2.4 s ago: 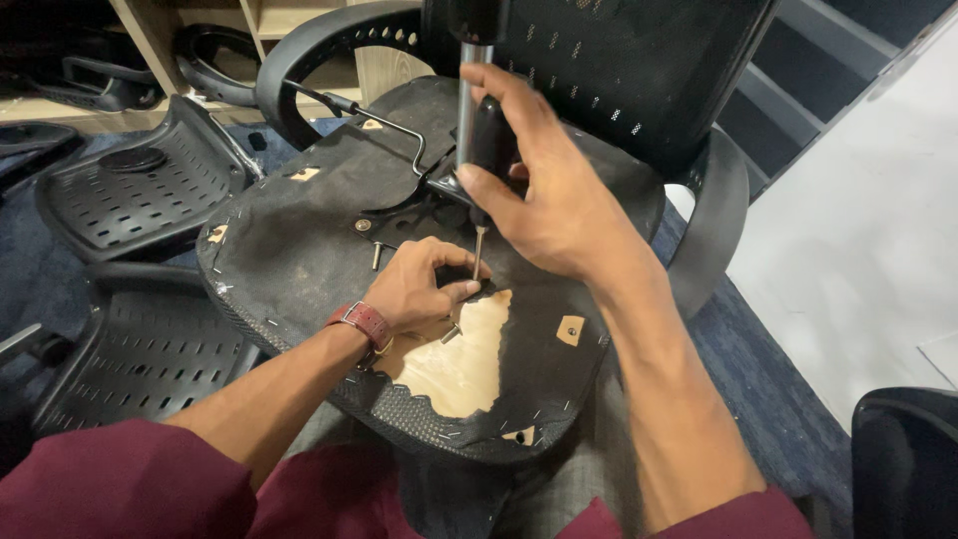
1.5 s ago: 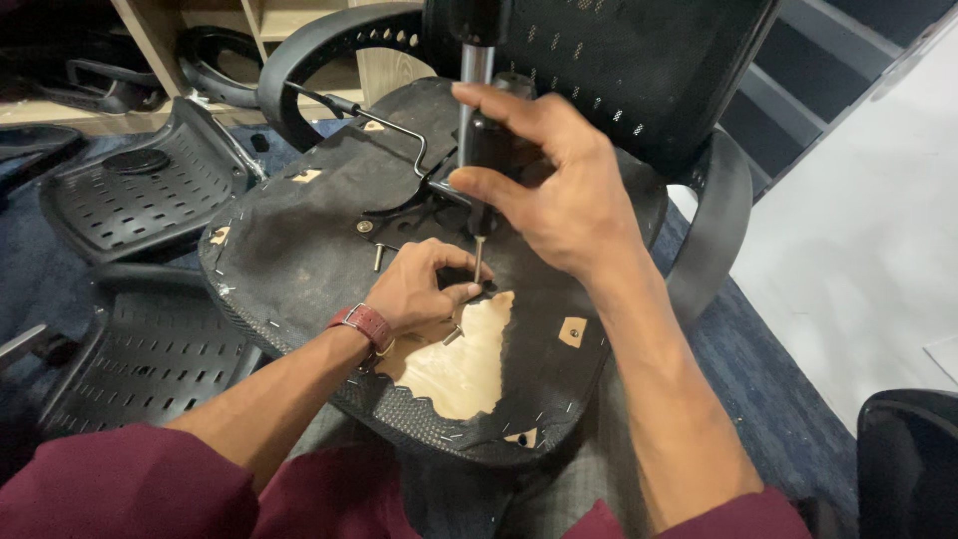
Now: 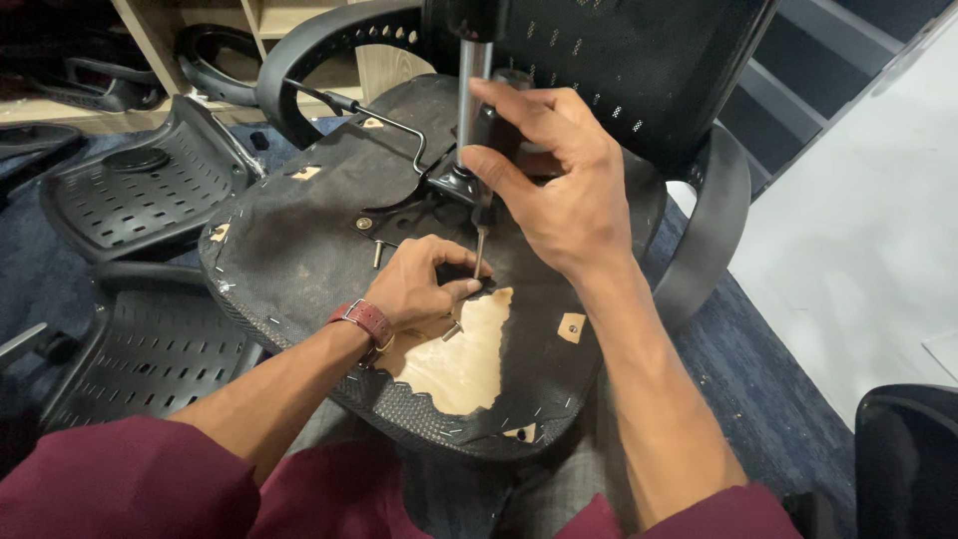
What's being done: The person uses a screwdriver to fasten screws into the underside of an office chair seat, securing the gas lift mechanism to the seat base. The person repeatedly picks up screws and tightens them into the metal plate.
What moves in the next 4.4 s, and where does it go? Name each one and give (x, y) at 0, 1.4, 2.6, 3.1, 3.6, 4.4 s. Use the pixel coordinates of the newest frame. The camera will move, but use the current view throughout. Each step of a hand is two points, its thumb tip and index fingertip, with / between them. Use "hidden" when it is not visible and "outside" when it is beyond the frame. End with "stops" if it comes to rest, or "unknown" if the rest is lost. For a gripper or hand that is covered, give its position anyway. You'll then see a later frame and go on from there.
left hand: (475, 287)/(484, 270) (475, 287)/(484, 271) (475, 287)/(481, 270) (473, 288)/(484, 271) (474, 289)/(483, 271) (478, 307)/(480, 270)
right hand: (477, 166)/(485, 94) (456, 162)/(460, 81) (468, 142)/(469, 82) (463, 144)/(470, 80) (478, 149)/(484, 87) (478, 132)/(474, 74)

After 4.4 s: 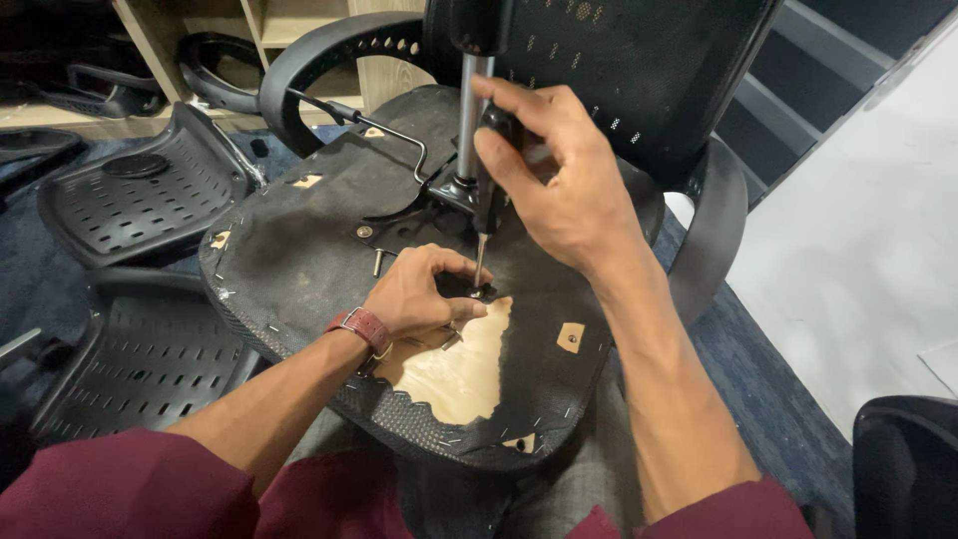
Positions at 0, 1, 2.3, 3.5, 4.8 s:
left hand: (479, 314)/(482, 278) (439, 270)/(466, 258) (440, 271)/(464, 263) stops
right hand: (482, 143)/(478, 87) (496, 142)/(487, 97) (485, 151)/(501, 102) (473, 178)/(483, 109) (451, 160)/(460, 108)

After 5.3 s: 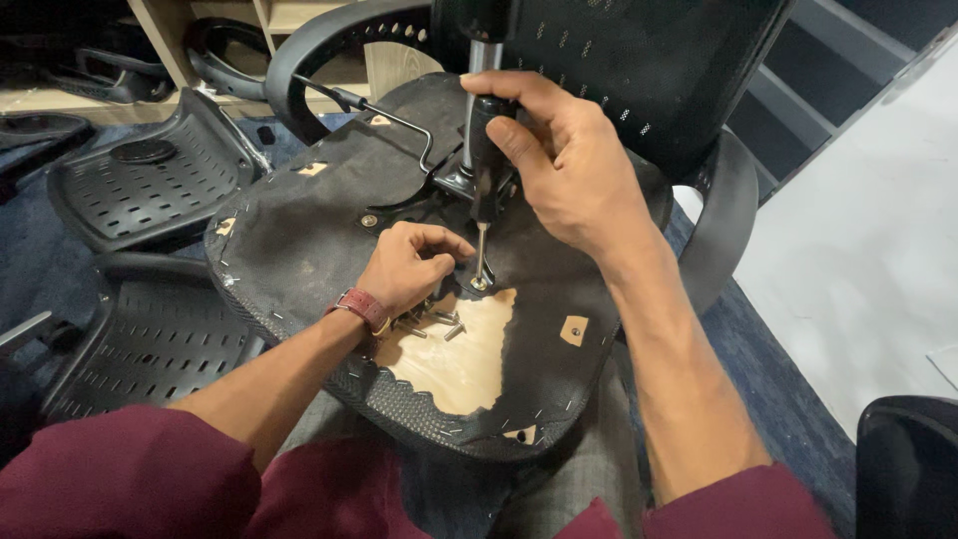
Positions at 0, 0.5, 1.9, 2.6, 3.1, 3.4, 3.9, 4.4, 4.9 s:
black-handled screwdriver: (485, 186) (490, 184) (509, 190) (481, 184) (500, 193) (498, 194) (488, 206) (488, 197) (502, 196)
left hand: (446, 261)/(470, 249) (443, 263)/(468, 253) (463, 271)/(477, 261) (489, 237)/(464, 237) (476, 241)/(499, 238) (485, 251)/(498, 242) (469, 264)/(495, 257) (478, 262)/(490, 255) (483, 263)/(502, 254)
right hand: (481, 123)/(462, 81) (459, 163)/(492, 104) (501, 172)/(533, 145) (469, 151)/(475, 111) (446, 137)/(538, 141) (476, 157)/(441, 93) (430, 163)/(483, 128) (450, 102)/(451, 114) (471, 98)/(498, 112)

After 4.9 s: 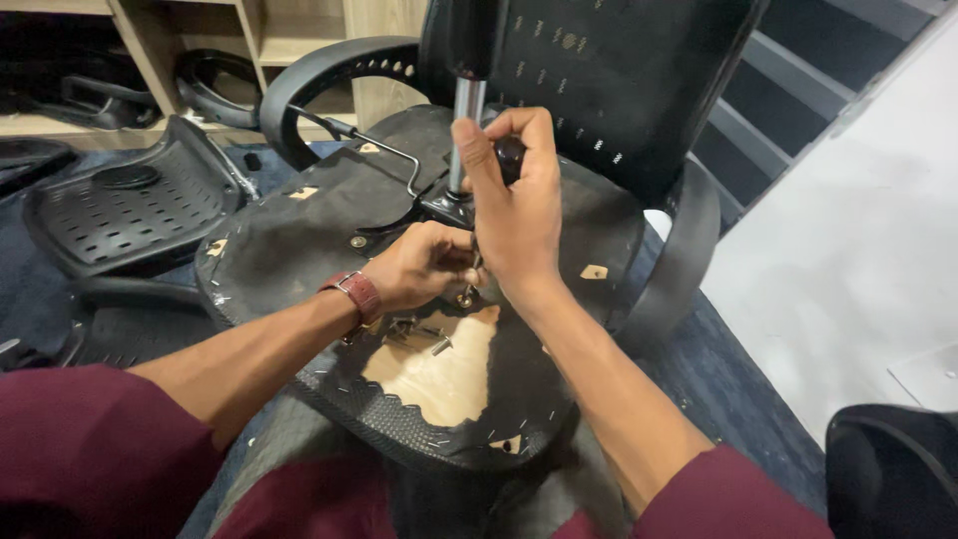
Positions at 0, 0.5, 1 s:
black-handled screwdriver: (491, 219) (551, 203) (498, 289)
left hand: (474, 281)/(491, 273) (443, 258)/(456, 244) (400, 248)/(405, 234)
right hand: (463, 132)/(487, 144) (527, 172)/(542, 168) (475, 302)/(473, 263)

